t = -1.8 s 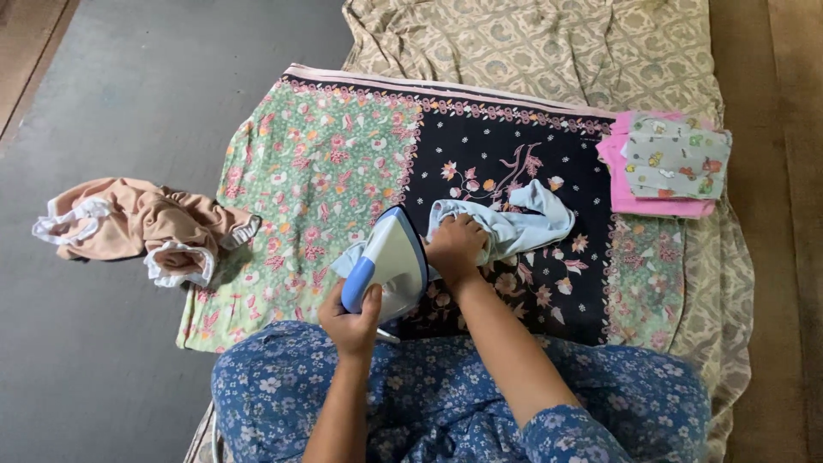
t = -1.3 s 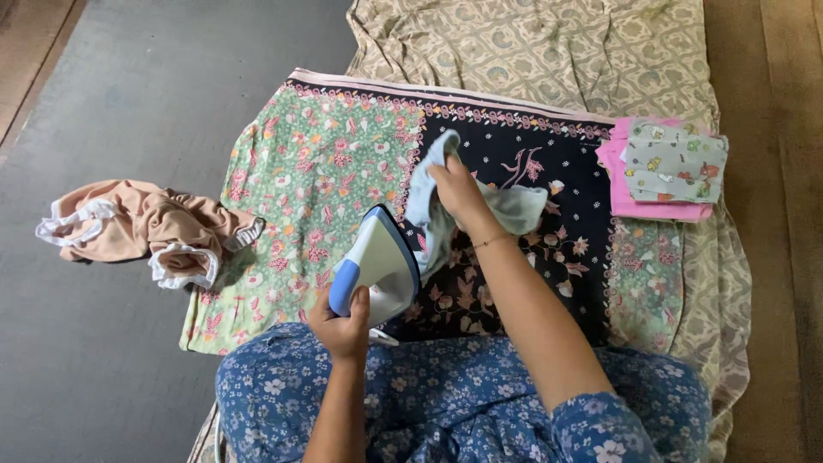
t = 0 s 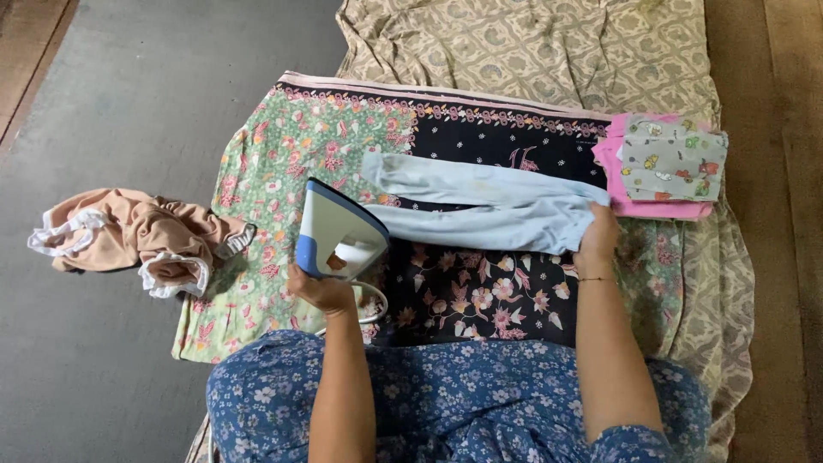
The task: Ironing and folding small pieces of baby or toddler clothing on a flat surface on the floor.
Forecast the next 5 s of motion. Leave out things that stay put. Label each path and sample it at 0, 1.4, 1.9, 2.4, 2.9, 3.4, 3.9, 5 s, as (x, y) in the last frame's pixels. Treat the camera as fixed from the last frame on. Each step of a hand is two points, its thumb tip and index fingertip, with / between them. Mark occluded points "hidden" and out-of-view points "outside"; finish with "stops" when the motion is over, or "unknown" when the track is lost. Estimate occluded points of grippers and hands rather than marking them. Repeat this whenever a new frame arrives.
blue and white clothes iron: (337, 237) (353, 236) (362, 239) (372, 251) stops
light blue printed baby pants: (495, 206) (465, 196) (461, 197) (465, 196) (468, 214) (456, 202) (473, 213) (483, 238)
left hand: (290, 270)/(326, 259) (310, 265)/(319, 240) (324, 245)/(322, 224) (463, 224)/(444, 202) (455, 227)/(449, 212) (484, 240)/(481, 222) (509, 258)/(511, 232) (513, 282)/(517, 277)
right hand: (594, 202)/(585, 192) (510, 184)/(506, 167) (497, 183)/(487, 169) (469, 232)/(457, 228) (506, 236)/(508, 223) (483, 214)/(467, 208) (468, 198)/(460, 198) (462, 203)/(447, 203)

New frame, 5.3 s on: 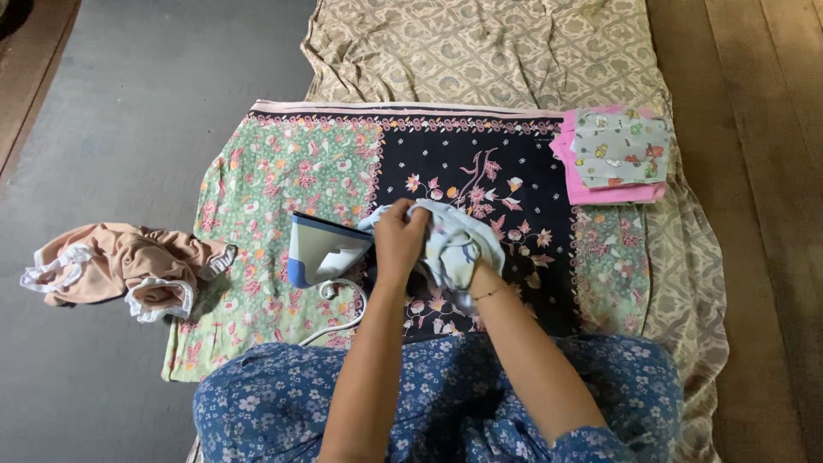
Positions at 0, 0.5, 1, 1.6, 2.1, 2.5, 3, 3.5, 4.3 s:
light blue printed baby pants: (450, 242) (466, 230) (464, 224) (453, 191) (442, 192) (432, 208) (431, 205) (441, 195) (438, 228)
left hand: (421, 207)/(421, 212) (403, 192)/(410, 205) (388, 189)/(402, 194) (340, 166)/(362, 162) (343, 165)/(365, 156) (416, 172)/(430, 173) (413, 171)/(428, 174) (456, 222)/(427, 207) (423, 185)/(428, 194)
right hand: (443, 220)/(430, 215) (492, 220)/(475, 209) (509, 209)/(488, 202) (572, 185)/(560, 176) (575, 193)/(595, 186) (442, 216)/(442, 198) (434, 221)/(438, 210) (461, 184)/(461, 189) (468, 196)/(465, 195)

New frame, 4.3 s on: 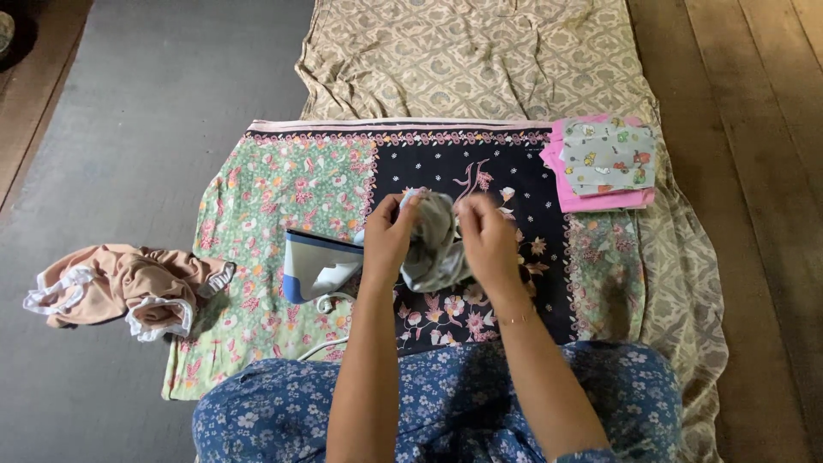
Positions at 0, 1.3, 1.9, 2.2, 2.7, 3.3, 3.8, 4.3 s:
light blue printed baby pants: (431, 239) (463, 224) (456, 247) (455, 250) (438, 213) (430, 210) (420, 212) (418, 223)
left hand: (414, 198)/(420, 206) (452, 234)/(452, 222) (440, 217)/(448, 232) (405, 195)/(418, 206) (315, 185)/(336, 189) (283, 185)/(307, 181) (314, 173)/(357, 161) (431, 185)/(446, 189)
right hand: (458, 207)/(456, 206) (441, 176)/(441, 180) (465, 196)/(458, 192) (479, 200)/(469, 194) (556, 176)/(554, 170) (594, 181)/(601, 174) (553, 185)/(599, 169) (435, 199)/(444, 185)

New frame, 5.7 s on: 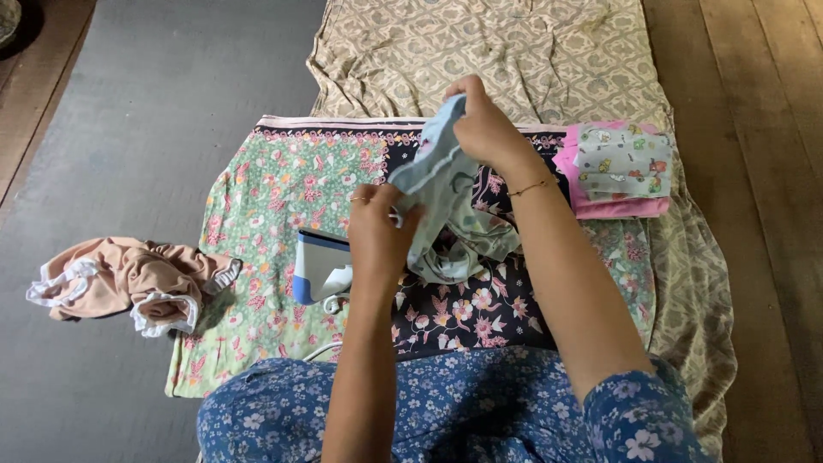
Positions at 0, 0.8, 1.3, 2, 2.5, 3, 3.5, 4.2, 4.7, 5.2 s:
blue and white clothes iron: (323, 265) (323, 265) (323, 265) (323, 265) (323, 265) (323, 265) (325, 254) (290, 271) (249, 278) (249, 274)
light blue printed baby pants: (447, 199) (419, 151) (460, 236) (466, 234) (475, 240) (469, 239) (467, 237) (473, 236) (462, 235) (464, 236)
left hand: (419, 207)/(402, 198) (487, 213)/(500, 185) (521, 307)/(530, 278) (456, 265)/(456, 241) (422, 266)/(416, 249) (384, 265)/(389, 255) (345, 270)/(305, 268) (300, 295)/(285, 295) (256, 298)/(244, 304) (260, 294)/(247, 300)
right hand: (459, 121)/(452, 95) (512, 105)/(510, 85) (553, 217)/(538, 211) (550, 219)/(549, 200) (436, 237)/(428, 232) (392, 244)/(387, 238) (382, 226)/(375, 221) (356, 245)/(357, 219) (330, 285)/(328, 273) (348, 268)/(350, 258)

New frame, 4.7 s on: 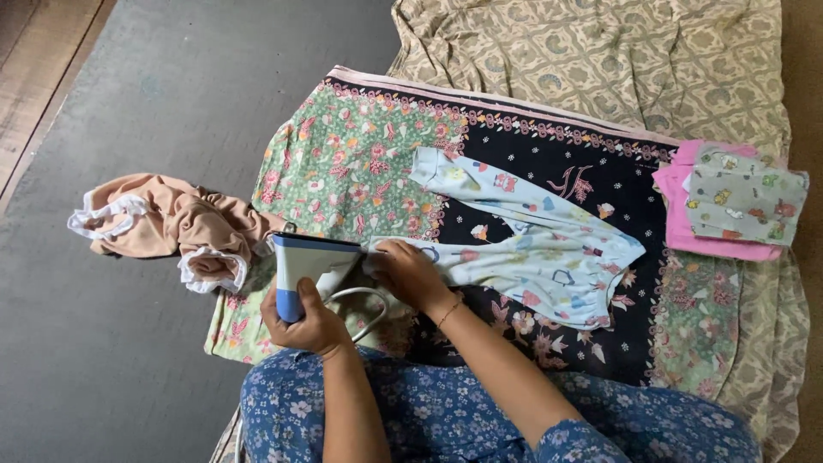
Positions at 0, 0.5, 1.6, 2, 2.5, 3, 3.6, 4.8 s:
blue and white clothes iron: (311, 270) (314, 266) (315, 265) (327, 264) (337, 263) (339, 260) (342, 258) (412, 262)
light blue printed baby pants: (530, 242) (528, 241) (528, 238) (527, 238) (527, 238) (528, 243) (530, 237) (503, 238)
left hand: (302, 278)/(285, 281) (305, 273)/(289, 276) (306, 276)/(290, 279) (319, 272)/(303, 274) (330, 277)/(309, 274) (329, 276)/(309, 272) (332, 273)/(311, 270) (412, 275)/(375, 261)
right hand: (374, 269)/(374, 256) (392, 252)/(396, 241) (400, 236)/(398, 210) (383, 255)/(376, 230) (424, 169)/(421, 160) (420, 161)/(429, 161) (433, 135)/(439, 129) (524, 221)/(532, 199)

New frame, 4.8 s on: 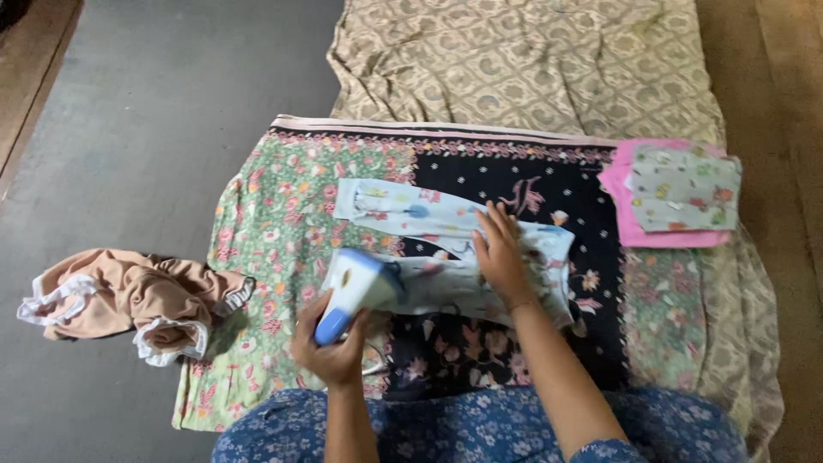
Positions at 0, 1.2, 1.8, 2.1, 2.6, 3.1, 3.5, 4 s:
blue and white clothes iron: (360, 291) (458, 277) (458, 286) (450, 288) (430, 295) (463, 283) (476, 267) (462, 281)
light blue printed baby pants: (457, 251) (443, 239) (441, 239) (443, 239) (445, 238) (442, 233) stops
left hand: (360, 303)/(324, 295) (495, 295)/(463, 267) (499, 300)/(464, 280) (498, 293)/(458, 272) (472, 296)/(439, 280) (511, 281)/(473, 275) (521, 259)/(484, 255) (503, 283)/(467, 269)
right hand: (474, 233)/(478, 210) (519, 264)/(541, 258) (532, 265)/(537, 263) (538, 260)/(543, 258) (527, 261)/(534, 266) (533, 259)/(535, 265) stops

